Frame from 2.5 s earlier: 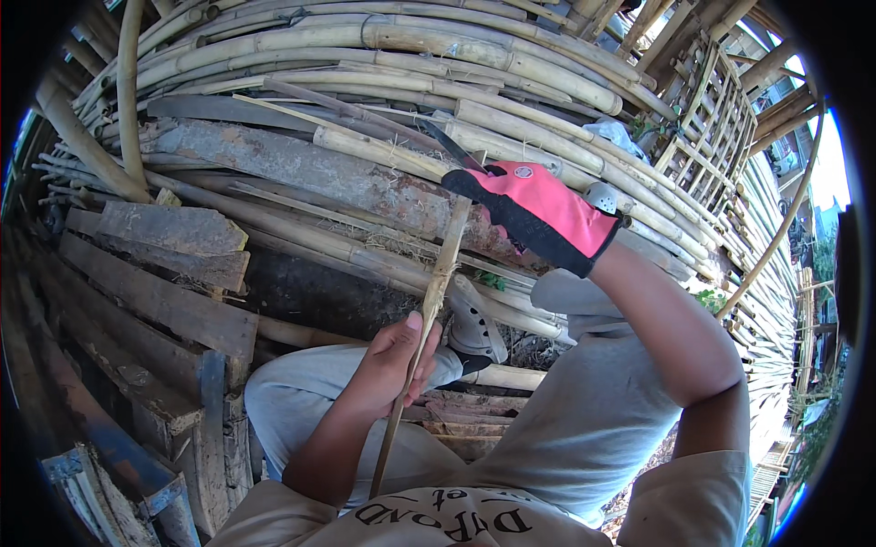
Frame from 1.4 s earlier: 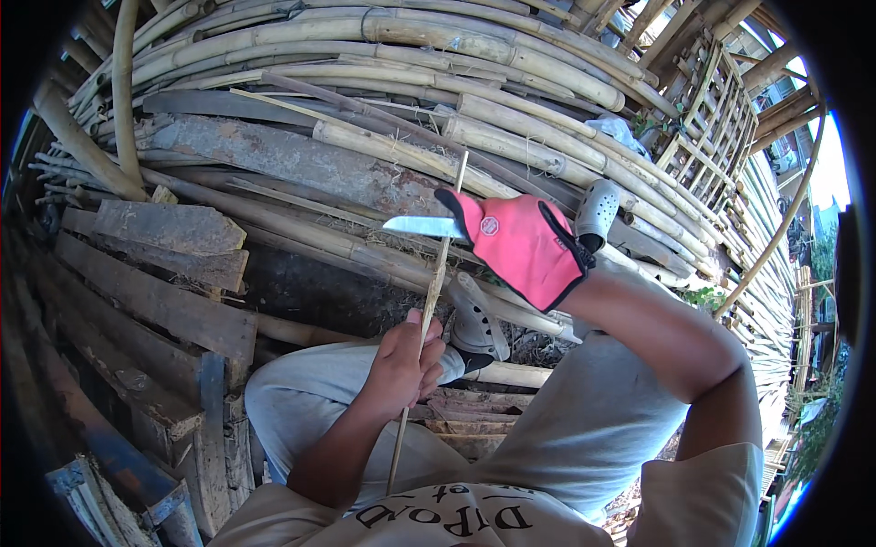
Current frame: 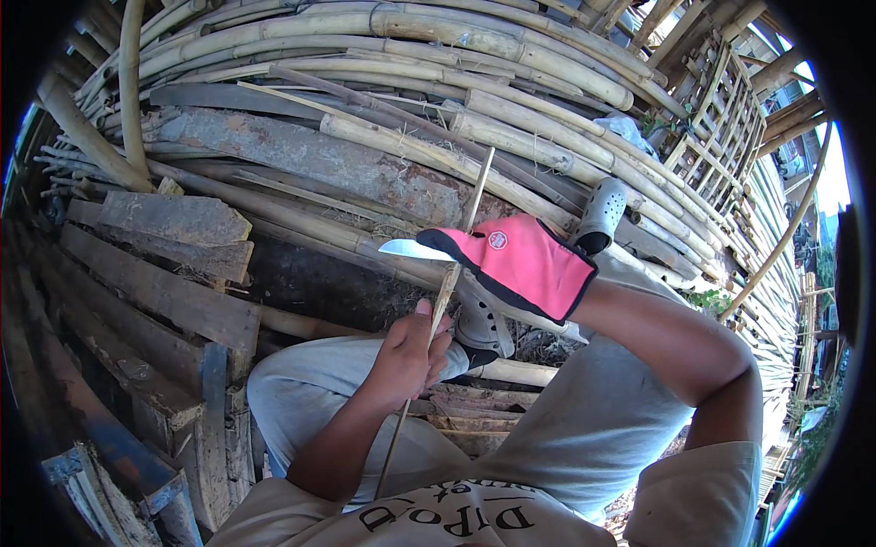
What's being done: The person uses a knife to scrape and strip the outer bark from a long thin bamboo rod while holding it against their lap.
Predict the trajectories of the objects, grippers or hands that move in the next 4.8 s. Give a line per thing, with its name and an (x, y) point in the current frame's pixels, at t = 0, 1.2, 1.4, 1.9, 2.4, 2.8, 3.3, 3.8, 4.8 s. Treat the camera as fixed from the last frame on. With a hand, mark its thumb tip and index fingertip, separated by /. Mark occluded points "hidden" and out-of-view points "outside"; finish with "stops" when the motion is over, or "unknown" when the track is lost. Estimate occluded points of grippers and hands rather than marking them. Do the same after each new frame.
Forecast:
thin bamboo strip: (438, 312) (412, 293) (411, 293) (407, 293) (403, 297) (409, 302) (383, 303) (393, 297) (396, 312)
knife with pink handle: (443, 253) (507, 125) (478, 157) (473, 206) (470, 350) (462, 353) (479, 319) (437, 178) (428, 240)
left hand: (424, 296)/(440, 333) (401, 279)/(417, 315) unknown
right hand: (473, 259)/(439, 232) (506, 130)/(518, 154) (492, 165)/(514, 164) (490, 165)/(507, 218) (466, 305)/(485, 327) (468, 319)/(485, 328) (487, 289)/(515, 300) (455, 216)/(442, 195) (449, 247)/(465, 236)

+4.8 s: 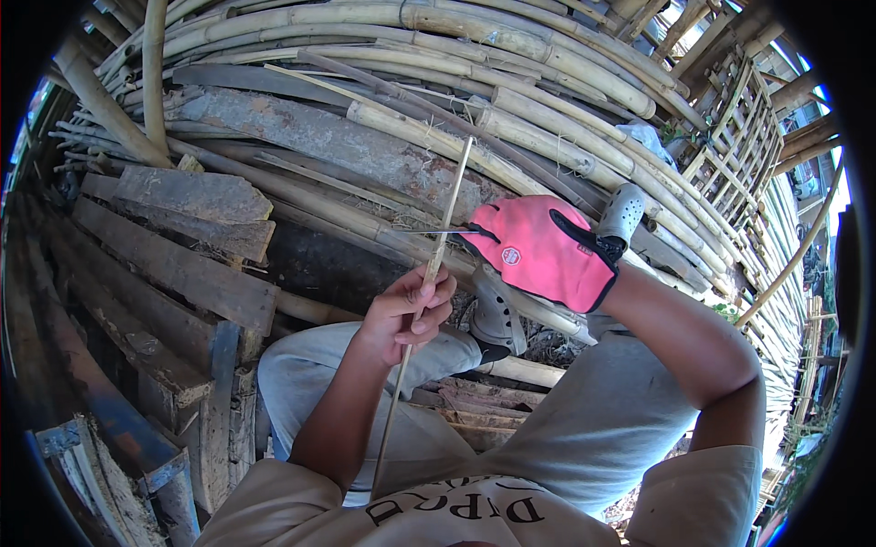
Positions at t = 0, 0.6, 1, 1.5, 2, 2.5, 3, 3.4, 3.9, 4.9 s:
thin bamboo strip: (423, 298) (434, 309) (446, 310) (453, 312) (473, 322) (460, 308) (445, 312) stops
knife with pink handle: (460, 230) (460, 254) (475, 251) (472, 259) (545, 162) (515, 193) (483, 179) (484, 185) (469, 182) (462, 184)
left hand: (424, 267)/(441, 279) (437, 262)/(449, 297) (442, 273)/(458, 314) (446, 277)/(462, 315) (458, 295)/(475, 334) (448, 281)/(469, 315) (443, 266)/(464, 300) (438, 276)/(457, 312) (441, 275)/(460, 315) (434, 277)/(455, 314)
right hand: (481, 238)/(496, 229) (467, 263)/(499, 254) (482, 249)/(519, 241) (478, 265)/(517, 259) (539, 151)/(566, 169) (510, 206)/(505, 205) (521, 207)/(483, 177) (507, 217)/(468, 180) (498, 222)/(469, 193) (500, 235)/(454, 198)

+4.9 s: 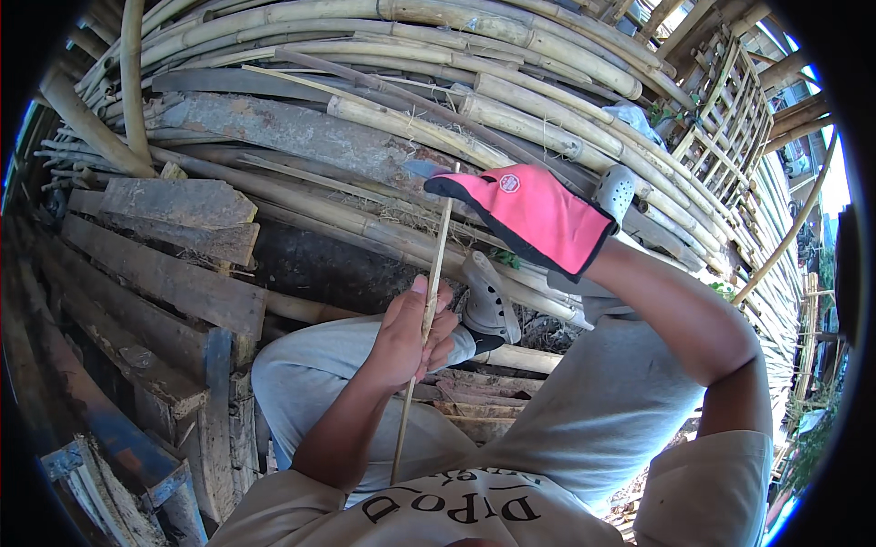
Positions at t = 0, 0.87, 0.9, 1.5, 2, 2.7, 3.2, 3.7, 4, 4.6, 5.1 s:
knife with pink handle: (441, 172) (416, 218) (424, 190) (426, 171) (428, 192) (424, 199) (414, 196) (419, 183) (437, 166) (431, 252) (418, 244)
right hand: (484, 223)/(433, 188) (467, 236)/(441, 205) (463, 232)/(444, 202) (465, 213)/(426, 180) (476, 217)/(424, 181) (479, 234)/(431, 194) (460, 224)/(423, 192) (458, 231)/(424, 200) (456, 232)/(446, 209) (453, 269)/(450, 248) (465, 244)/(463, 279)

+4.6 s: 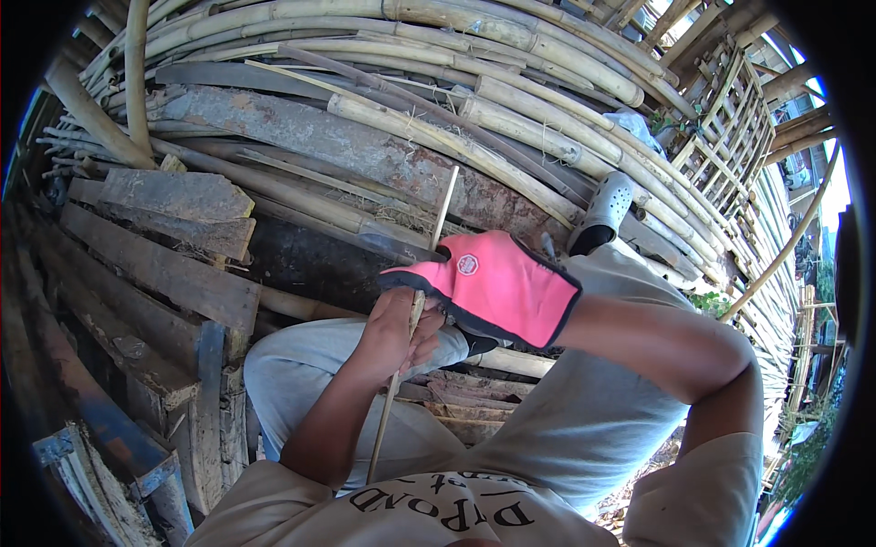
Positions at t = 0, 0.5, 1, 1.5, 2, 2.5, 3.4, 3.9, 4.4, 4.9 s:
thin bamboo strip: (416, 312) (425, 313) (431, 322) (385, 303) (409, 308) (405, 302) (408, 308) (419, 310) (413, 307) (445, 323)
knife with pink handle: (422, 253) (410, 244) (405, 305) (449, 231) (423, 255) (423, 271) (431, 255) (459, 188) (436, 243) (486, 144)
left hand: (409, 268)/(430, 307) (419, 269)/(438, 310) (427, 284)/(443, 319) (377, 246)/(400, 276) (407, 258)/(424, 287) (397, 253)/(420, 291) (405, 254)/(425, 290) (414, 256)/(434, 292) (410, 258)/(431, 293) (432, 290)/(451, 333)
right hand: (444, 271)/(441, 250) (456, 246)/(453, 280) (454, 286)/(485, 319) (464, 233)/(491, 271) (452, 279)/(412, 258) (437, 303)/(409, 289) (453, 244)/(472, 288) (466, 224)/(435, 195) (441, 256)/(480, 240) (499, 160)/(536, 164)

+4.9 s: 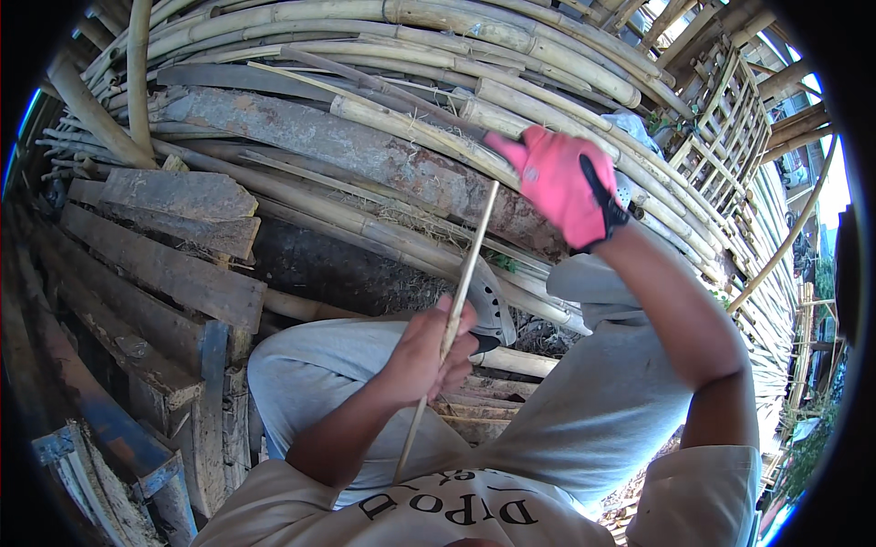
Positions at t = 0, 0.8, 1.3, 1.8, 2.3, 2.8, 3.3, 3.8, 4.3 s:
thin bamboo strip: (454, 319) (431, 311) (455, 314) (420, 306) (506, 366) (408, 299) (427, 307) (440, 312) (398, 303)
knife with pink handle: (493, 142) (434, 276) (431, 269) (429, 263) (429, 239) (430, 215) (433, 257) (464, 155) (420, 221)
left hand: (442, 285)/(460, 328) (422, 278)/(443, 305) (438, 287)/(460, 325) (415, 271)/(433, 304) (471, 314)/(484, 359) (396, 253)/(424, 283) (415, 265)/(438, 294) (432, 290)/(457, 323) (400, 266)/(412, 299)
right hand: (506, 158)/(542, 162) (465, 279)/(478, 257) (558, 82)/(571, 120) (462, 261)/(470, 244) (554, 85)/(565, 114) (464, 230)/(461, 213) (457, 250)/(464, 237) (493, 156)/(486, 120) (455, 204)/(447, 182)

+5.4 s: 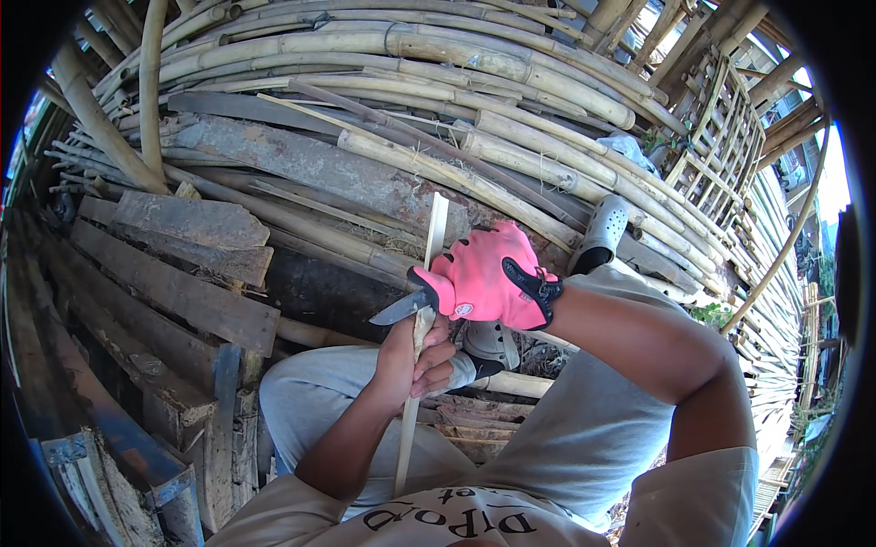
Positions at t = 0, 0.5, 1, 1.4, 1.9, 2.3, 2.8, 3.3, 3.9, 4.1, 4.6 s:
knife with pink handle: (420, 299) (502, 147) (443, 193) (422, 193) (441, 202) (450, 193) (421, 239) (435, 190) (419, 230) (413, 245) (412, 247)
left hand: (426, 309)/(431, 339) (415, 294)/(424, 331) (414, 290)/(443, 313) (411, 291)/(436, 318) (414, 301)/(439, 330) (418, 297)/(444, 327) (417, 297)/(443, 326) stops
right hand: (437, 289)/(458, 283) (527, 147)/(511, 116) (481, 208)/(451, 197) (459, 232)/(437, 217) (488, 229)/(454, 199) (497, 238)/(453, 190) (480, 246)/(434, 211) (469, 250)/(430, 207) (470, 254)/(423, 218) (466, 258)/(438, 220) (460, 262)/(440, 254)

